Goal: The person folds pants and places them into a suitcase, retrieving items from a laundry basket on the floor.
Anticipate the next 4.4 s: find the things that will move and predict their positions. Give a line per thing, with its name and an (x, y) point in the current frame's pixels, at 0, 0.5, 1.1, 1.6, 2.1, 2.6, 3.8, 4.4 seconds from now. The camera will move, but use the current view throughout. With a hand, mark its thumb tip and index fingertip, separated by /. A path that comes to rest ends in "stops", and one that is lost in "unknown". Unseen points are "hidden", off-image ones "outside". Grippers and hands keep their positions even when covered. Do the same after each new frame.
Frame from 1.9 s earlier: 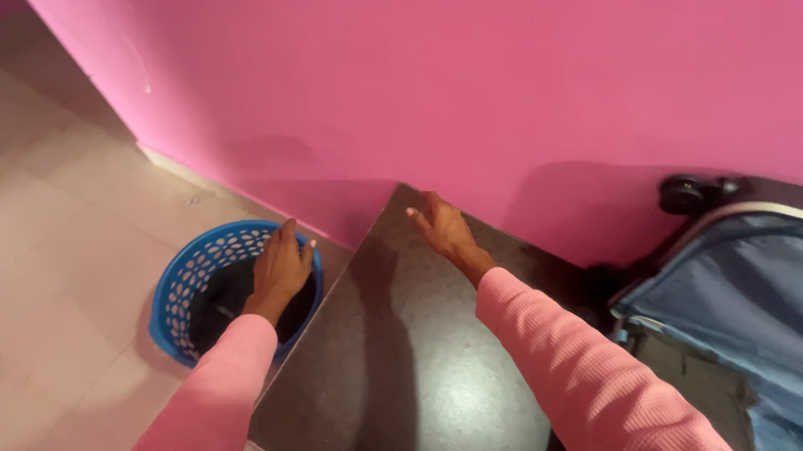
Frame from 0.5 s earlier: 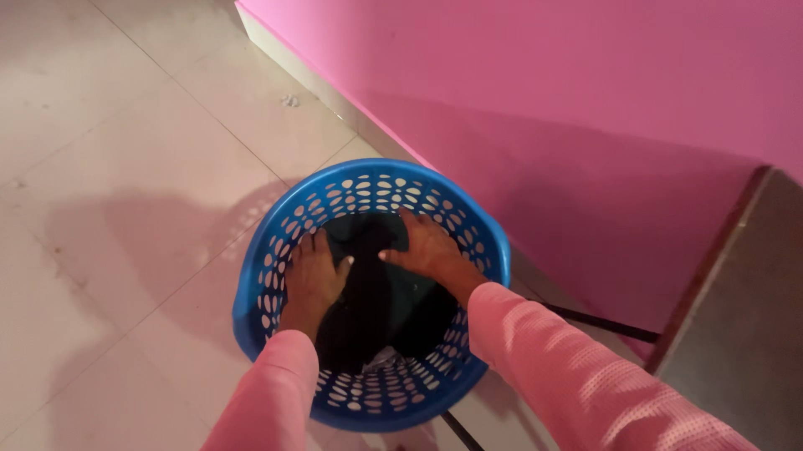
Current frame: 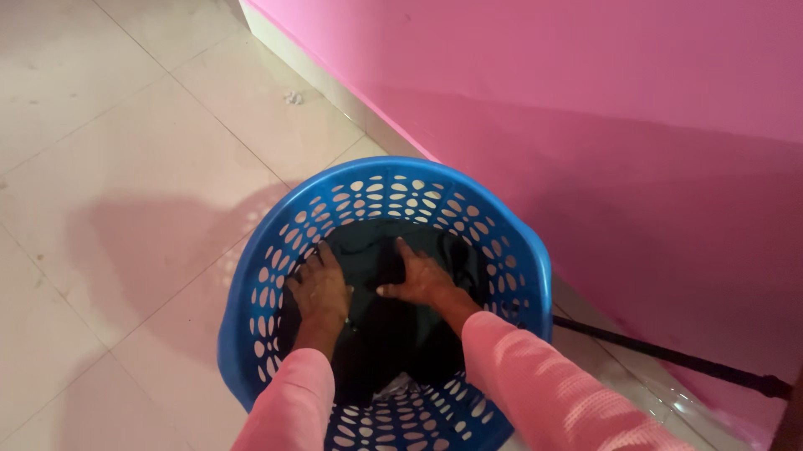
dark green-black trousers: (383, 313) (383, 312) (383, 324) (412, 350) outside hidden hidden hidden
left hand: (353, 291)/(321, 245) (342, 276)/(333, 260) (357, 247)/(357, 223) (384, 240)/(377, 213) (394, 241)/(352, 214) (602, 245)/(473, 273) unknown
right hand: (380, 295)/(402, 236) (393, 308)/(393, 256) (374, 268)/(379, 209) (396, 251)/(397, 220) (452, 225)/(445, 182) outside unknown

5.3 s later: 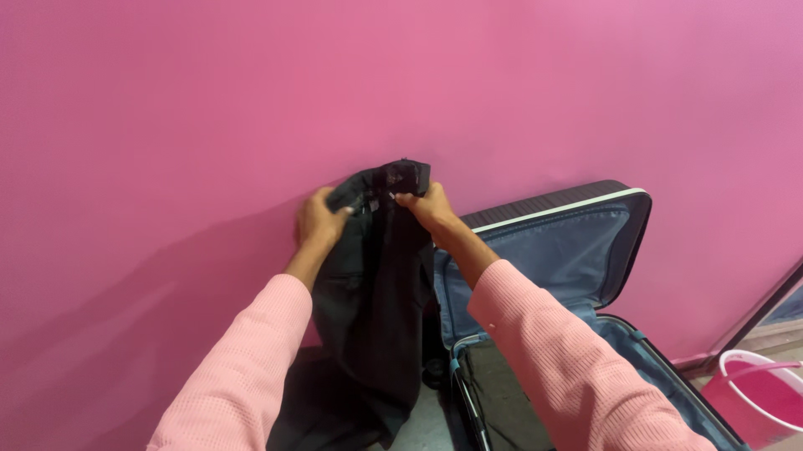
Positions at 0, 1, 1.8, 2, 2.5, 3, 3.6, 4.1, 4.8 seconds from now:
dark green-black trousers: (370, 313) (367, 349) (359, 347) (354, 346) (340, 352) (340, 340) (350, 325) (339, 261) (348, 258)
left hand: (354, 213)/(331, 189) (361, 220)/(362, 214) (342, 246)/(335, 250) (337, 269)/(325, 259) (311, 269)/(295, 248) (293, 264)/(267, 233) (276, 229)/(259, 214) (276, 144)/(270, 143) (280, 122)/(260, 124)
right hand: (398, 195)/(399, 191) (366, 203)/(367, 191) (365, 232)/(367, 220) (366, 232)/(369, 220) (384, 249)/(404, 234) (406, 231)/(433, 212) (416, 212)/(427, 191) (431, 143)/(435, 142) (432, 128)/(441, 129)

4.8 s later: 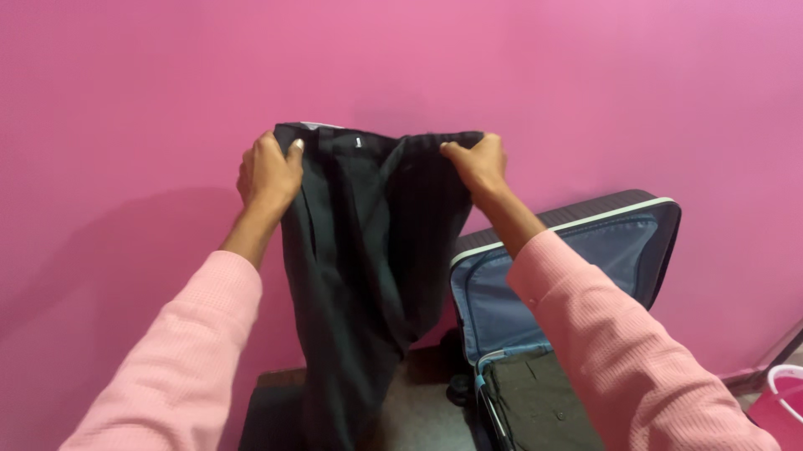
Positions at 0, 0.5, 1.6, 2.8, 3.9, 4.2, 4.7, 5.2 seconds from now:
dark green-black trousers: (364, 276) (365, 315) (354, 296) (336, 308) (350, 293) (361, 304) (353, 310) (355, 308)
left hand: (300, 146)/(281, 148) (334, 195)/(328, 203) (350, 201)/(345, 198) (294, 202)/(311, 214) (277, 203)/(315, 218) (314, 223)/(317, 218) (305, 194)/(315, 200) (323, 215)/(327, 206)
right hand: (445, 149)/(453, 150) (383, 197)/(392, 200) (400, 174)/(394, 169) (365, 220)/(360, 228) (378, 190)/(378, 203) (370, 208)/(364, 221) (382, 217)/(373, 238) (387, 225)/(390, 227)

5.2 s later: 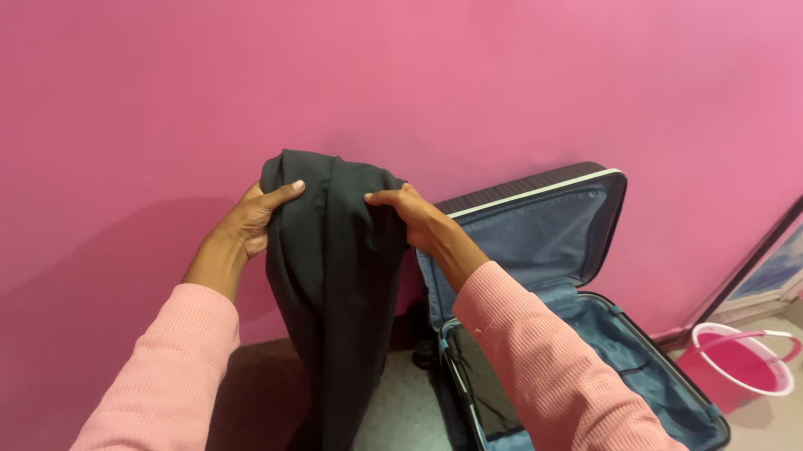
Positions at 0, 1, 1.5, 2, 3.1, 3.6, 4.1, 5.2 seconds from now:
dark green-black trousers: (336, 282) (361, 301) (341, 299) (350, 295) (359, 298) (368, 296) (356, 291) (326, 309)
left hand: (302, 185)/(306, 175) (326, 200)/(335, 200) (304, 198)/(305, 205) (292, 191)/(297, 195) (290, 193)/(295, 211) (287, 189)/(302, 198) (285, 185)/(298, 190) (307, 186)/(291, 205)
right hand: (370, 197)/(374, 198) (390, 196)/(380, 206) (372, 204)/(375, 210) (376, 188)/(374, 191) (393, 180)/(385, 188) (403, 181)/(415, 191) (405, 216)/(404, 195) (394, 215)/(384, 230)

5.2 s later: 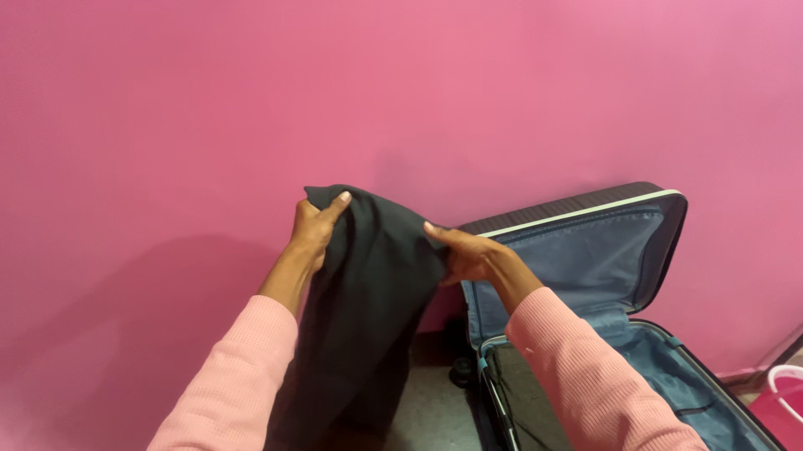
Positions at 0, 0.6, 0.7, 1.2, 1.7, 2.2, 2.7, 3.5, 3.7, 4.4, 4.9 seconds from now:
dark green-black trousers: (361, 313) (366, 304) (374, 311) (382, 313) (390, 297) (372, 312) (376, 303) (388, 314) (386, 316) (374, 322) (405, 313)
left hand: (348, 195)/(333, 214) (318, 204)/(315, 210) (318, 208)/(313, 216) (318, 223)/(323, 221) (323, 224)/(318, 221) (325, 220)/(325, 215) (317, 221)/(326, 215) (332, 213)/(338, 215) (339, 205)/(344, 207) (307, 220)/(313, 220) (316, 222)/(324, 224)
right hand: (429, 225)/(418, 240) (418, 226)/(414, 224) (421, 219)/(418, 219) (428, 225)/(419, 213) (426, 218)/(423, 200) (419, 230)/(418, 214) (428, 218)/(419, 209) (443, 210)/(432, 222) (443, 206)/(436, 238) (423, 213)/(406, 228) (422, 215)/(418, 209)

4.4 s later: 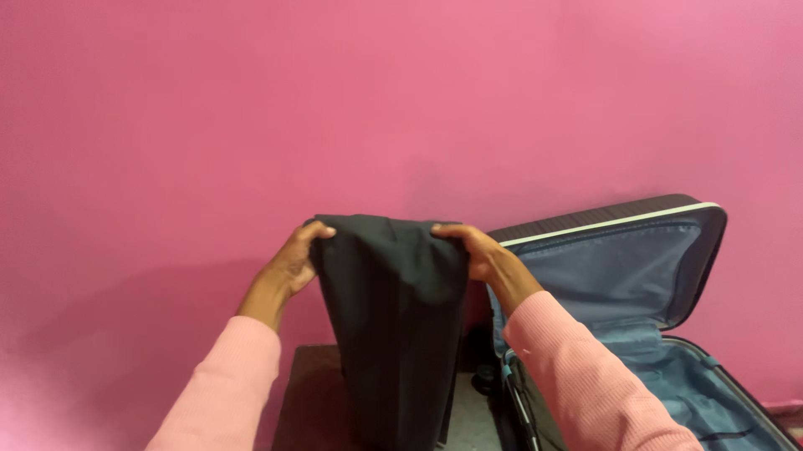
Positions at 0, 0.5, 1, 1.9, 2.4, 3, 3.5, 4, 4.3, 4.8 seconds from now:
dark green-black trousers: (395, 326) (425, 318) (370, 315) (405, 329) (407, 330) (381, 329) (423, 319) (440, 307) (417, 320) (384, 379)
left hand: (332, 225)/(337, 225) (340, 227)/(347, 229) (340, 201)/(343, 199) (356, 235)/(347, 227) (378, 244)/(373, 223) (386, 242)/(383, 217) (399, 332)/(391, 303) (383, 360)/(380, 334) (344, 354)/(347, 342) (316, 372)/(311, 364)
right hand: (444, 219)/(427, 234) (444, 222)/(440, 215) (445, 249)/(467, 232) (398, 243)/(395, 237) (429, 245)/(427, 239) (388, 240)/(388, 229) (412, 207)/(415, 196) (429, 205)/(428, 201) (456, 217)/(457, 215) (470, 288)/(473, 292)

